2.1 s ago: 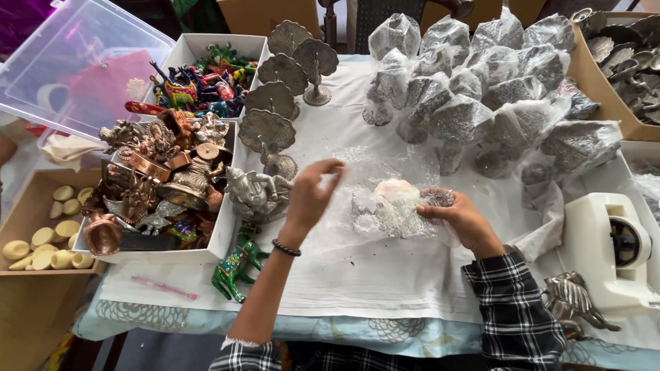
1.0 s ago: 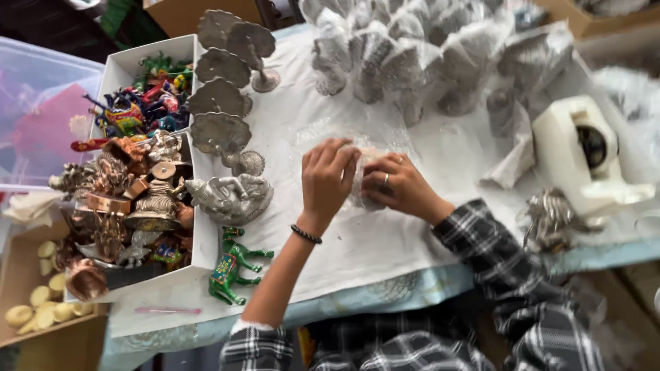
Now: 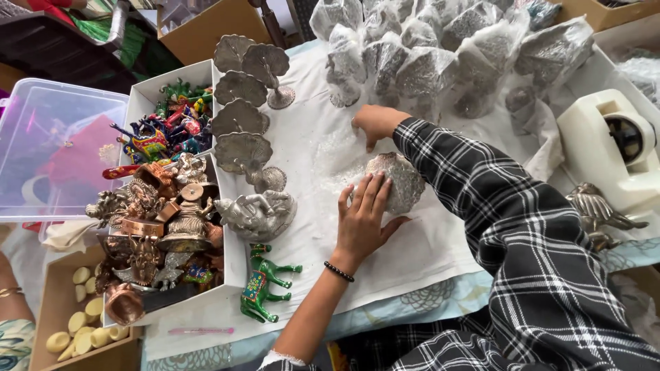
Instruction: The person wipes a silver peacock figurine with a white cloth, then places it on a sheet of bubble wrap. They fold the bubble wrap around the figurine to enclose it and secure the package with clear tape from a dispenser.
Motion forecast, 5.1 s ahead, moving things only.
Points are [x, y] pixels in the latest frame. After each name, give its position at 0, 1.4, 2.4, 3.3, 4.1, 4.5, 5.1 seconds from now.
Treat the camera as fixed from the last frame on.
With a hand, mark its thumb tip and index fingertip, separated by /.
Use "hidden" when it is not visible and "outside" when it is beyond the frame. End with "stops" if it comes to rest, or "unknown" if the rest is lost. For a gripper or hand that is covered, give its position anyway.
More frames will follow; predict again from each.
clear bubble wrap sheet: [366, 170] [411, 175] [405, 171] [400, 174] [406, 177] [395, 181] [405, 174]
piece of clear tape: hidden hidden outside outside [402, 177] [402, 187] hidden
left hand: [406, 215]/[387, 178] [387, 203]/[378, 186] [378, 200]/[387, 182] [379, 199]/[387, 182] [388, 206]/[387, 190] [375, 208]/[390, 182] [372, 201]/[394, 183]
right hand: [373, 150]/[360, 128] [404, 214]/[393, 192] outside outside [428, 156]/[407, 163] [434, 163]/[412, 176] [454, 201]/[425, 192]

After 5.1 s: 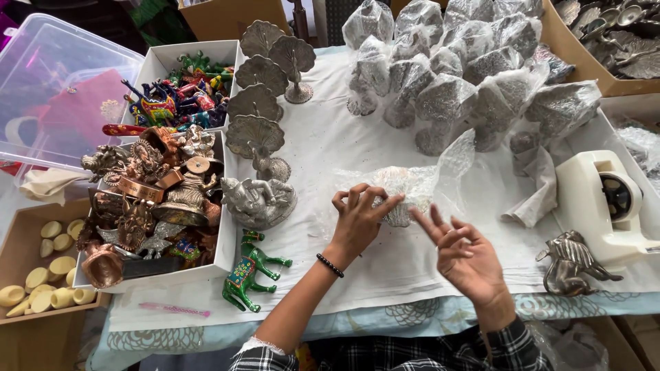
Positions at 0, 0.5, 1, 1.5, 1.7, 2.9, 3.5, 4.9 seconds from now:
silver peacock figurine: [397, 198] [402, 204] [394, 195] [395, 190] [393, 182] [389, 172] [384, 174] [380, 174]
clear bubble wrap sheet: [410, 191] [410, 197] [404, 204] [407, 203] [405, 193] [387, 178] [383, 182] [378, 184]
left hand: [374, 211]/[400, 197] [378, 214]/[403, 213] [375, 210]/[371, 214] [357, 191]/[363, 194] [350, 186]/[361, 171] [362, 192]/[365, 170] [360, 192]/[362, 171] [353, 187]/[361, 173]
right hand: [457, 223]/[430, 210] [483, 192]/[469, 178] [470, 156]/[461, 152] [431, 178]/[418, 178] [426, 180]/[417, 173] [404, 227]/[395, 220] [401, 223]/[415, 201] [423, 239]/[411, 230]

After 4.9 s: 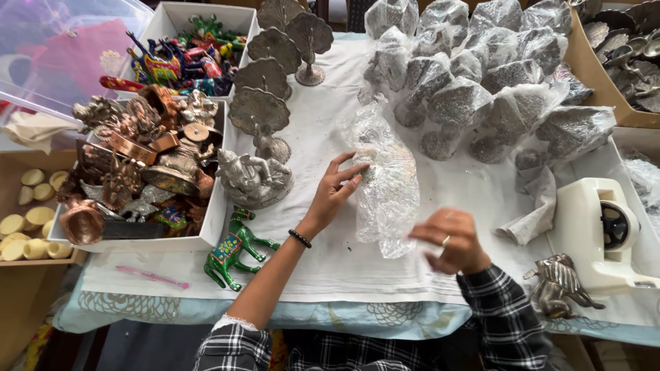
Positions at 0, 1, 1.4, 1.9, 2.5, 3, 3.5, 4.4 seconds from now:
left hand: [358, 180]/[367, 167] [367, 186]/[372, 168] [368, 189]/[373, 168] stops
right hand: [421, 243]/[410, 232] [383, 249]/[379, 244] [387, 241]/[386, 233] [405, 222]/[404, 194] [405, 233]/[406, 228] [397, 232]/[402, 230] [382, 251]/[379, 241] [399, 242]/[407, 250]

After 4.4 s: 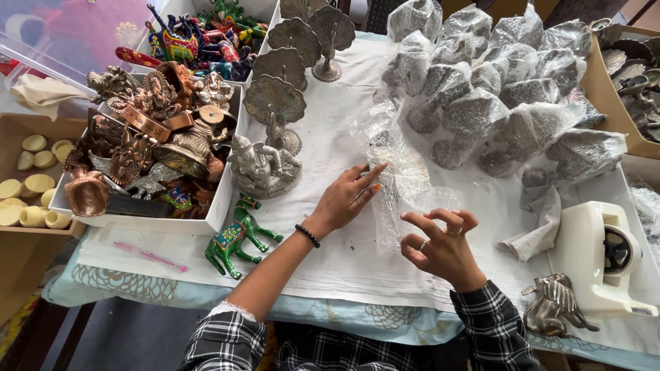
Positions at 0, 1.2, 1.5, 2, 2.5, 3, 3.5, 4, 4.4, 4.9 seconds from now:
silver peacock figurine: [400, 168] [403, 169] [400, 168] [373, 164] [374, 164] [374, 164] [383, 154] [399, 163] stops
clear bubble wrap sheet: [397, 177] [400, 177] [400, 181] [378, 181] [378, 178] [373, 171] [382, 161] [397, 171] [397, 175] [398, 167]
left hand: [379, 189]/[385, 162] [355, 190]/[387, 165] [368, 194]/[397, 180] [366, 221]/[408, 210] [361, 236]/[389, 231] [354, 234]/[368, 219] [333, 197]/[333, 149] [377, 205]/[403, 206] [372, 216]/[387, 218] [385, 210]/[388, 207]
right hand: [404, 240]/[412, 248] [459, 200]/[446, 187] [435, 219]/[416, 228] [435, 211]/[410, 214] [414, 223]/[387, 213] [391, 207]/[370, 204] [401, 190]/[380, 180] [417, 227]/[400, 223] [421, 232]/[403, 227] [410, 218]/[406, 207]

